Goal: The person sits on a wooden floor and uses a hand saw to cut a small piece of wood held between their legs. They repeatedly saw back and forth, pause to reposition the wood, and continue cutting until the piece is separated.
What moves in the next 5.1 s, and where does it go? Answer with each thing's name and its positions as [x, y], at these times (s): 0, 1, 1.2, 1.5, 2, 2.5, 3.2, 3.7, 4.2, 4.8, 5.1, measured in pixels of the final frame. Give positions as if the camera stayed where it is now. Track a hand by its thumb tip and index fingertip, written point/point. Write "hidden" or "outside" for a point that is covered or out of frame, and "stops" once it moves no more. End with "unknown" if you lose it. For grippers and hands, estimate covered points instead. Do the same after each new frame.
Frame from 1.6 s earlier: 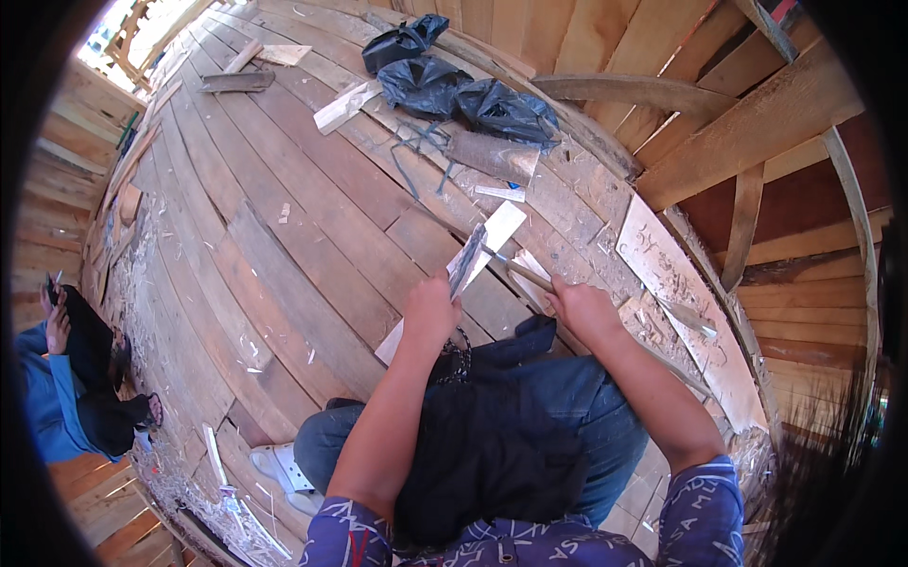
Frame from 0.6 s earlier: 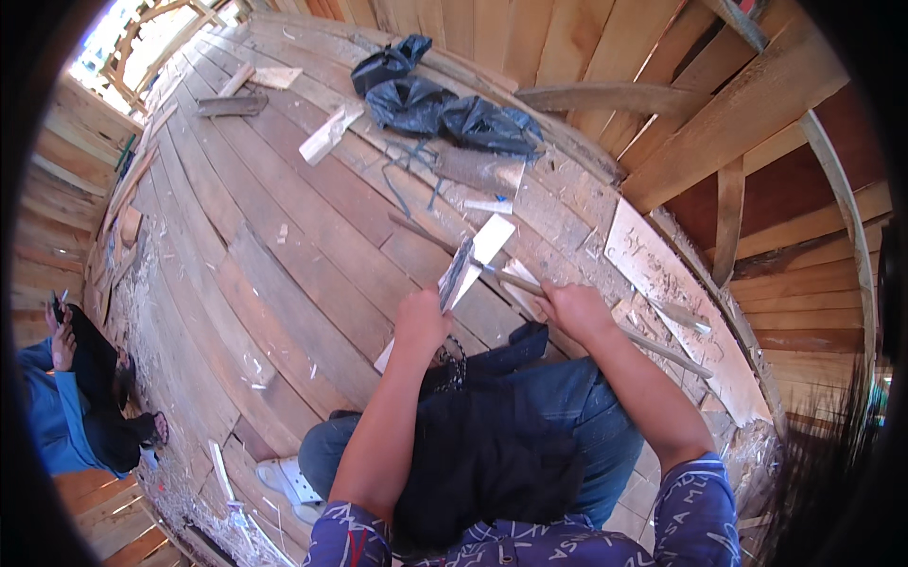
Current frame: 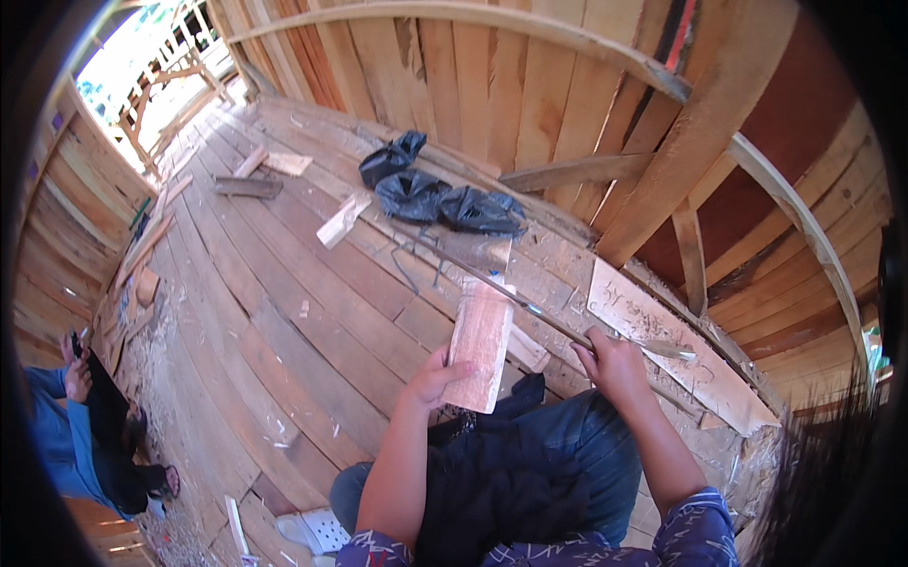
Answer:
long-handled hand saw: [546, 318] [629, 470] [636, 474] [636, 471] [632, 443] [662, 461] [655, 458] [624, 405] [630, 420] [635, 433] [624, 413]
small reddish wood block: [480, 344] [570, 424] [568, 424] [573, 423] [575, 417] [569, 415] [569, 416] [562, 406] [565, 414] [578, 417] [570, 407]
left hand: [471, 367]/[477, 345] [567, 462]/[544, 412] [566, 460]/[542, 408] [568, 457]/[545, 413] [569, 456]/[546, 404] [570, 447]/[541, 411] [567, 447]/[541, 411] [565, 440]/[535, 407] [559, 443]/[549, 410] [581, 443]/[550, 411] [577, 434]/[546, 406]
right hand: [576, 348]/[593, 344] [631, 507]/[628, 502] [633, 506]/[630, 503] [638, 504]/[641, 506] [640, 478]/[648, 484] [660, 500]/[666, 505] [663, 496]/[674, 503] [632, 439]/[648, 452] [630, 450]/[641, 466] [650, 458]/[660, 488] [640, 438]/[654, 471]

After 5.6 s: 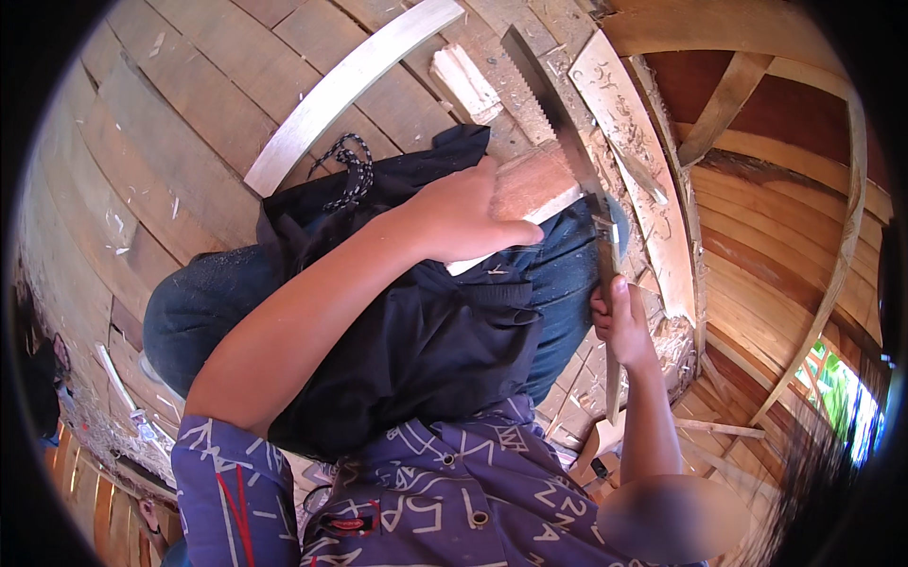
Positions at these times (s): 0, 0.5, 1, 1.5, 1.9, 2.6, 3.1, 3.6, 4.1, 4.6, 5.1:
long-handled hand saw: [603, 227] [598, 247] [606, 286] [602, 307] [618, 308] [653, 242] [624, 333] [627, 344] [627, 349] [652, 306] [645, 250]
small reddish wood block: [521, 196] [515, 206] [508, 200] [510, 201] [527, 206] [537, 210] [521, 200] [523, 198] [522, 201] [519, 197] [516, 195]
left hand: [528, 238]/[483, 192] [522, 226]/[499, 187] [519, 232]/[477, 182] [516, 241]/[478, 181] [519, 248]/[491, 173] [530, 251]/[497, 184] [526, 239]/[491, 182] [530, 238]/[489, 179] [526, 241]/[491, 183] [524, 234]/[483, 175] [521, 230]/[478, 178]
right hand: [619, 274]/[598, 310] [618, 300]/[587, 316] [612, 331]/[591, 349] [610, 354]/[591, 390] [629, 356]/[620, 397] [649, 290]/[619, 328] [629, 379]/[606, 404] [632, 391]/[607, 413] [631, 393]/[608, 416] [675, 352]/[661, 412] [672, 280]/[689, 349]

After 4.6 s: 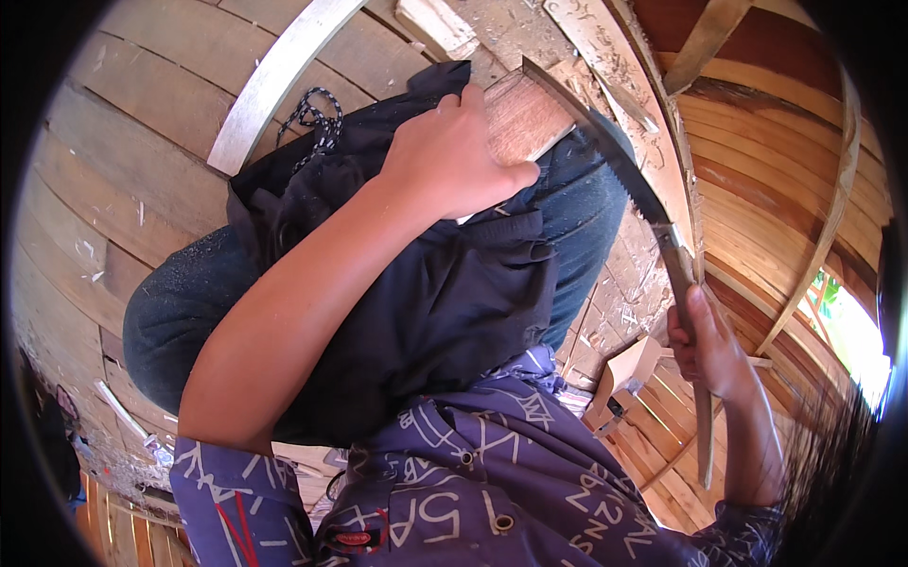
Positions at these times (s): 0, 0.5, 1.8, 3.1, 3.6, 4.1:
long-handled hand saw: [665, 234] [653, 176] [656, 269] [682, 244] [638, 166] [617, 149]
small reddish wood block: [511, 130] [507, 128] [502, 129] [514, 129] [508, 126] [486, 111]
left hand: [521, 169]/[467, 112] [517, 164]/[461, 116] [519, 165]/[460, 115] [519, 164]/[464, 100] [514, 158]/[456, 111] [491, 152]/[442, 95]
right hand: [696, 281]/[687, 346] [687, 205]/[711, 277] [670, 310]/[652, 354] [708, 286]/[703, 346] [664, 194]/[688, 260] [611, 139]/[651, 202]

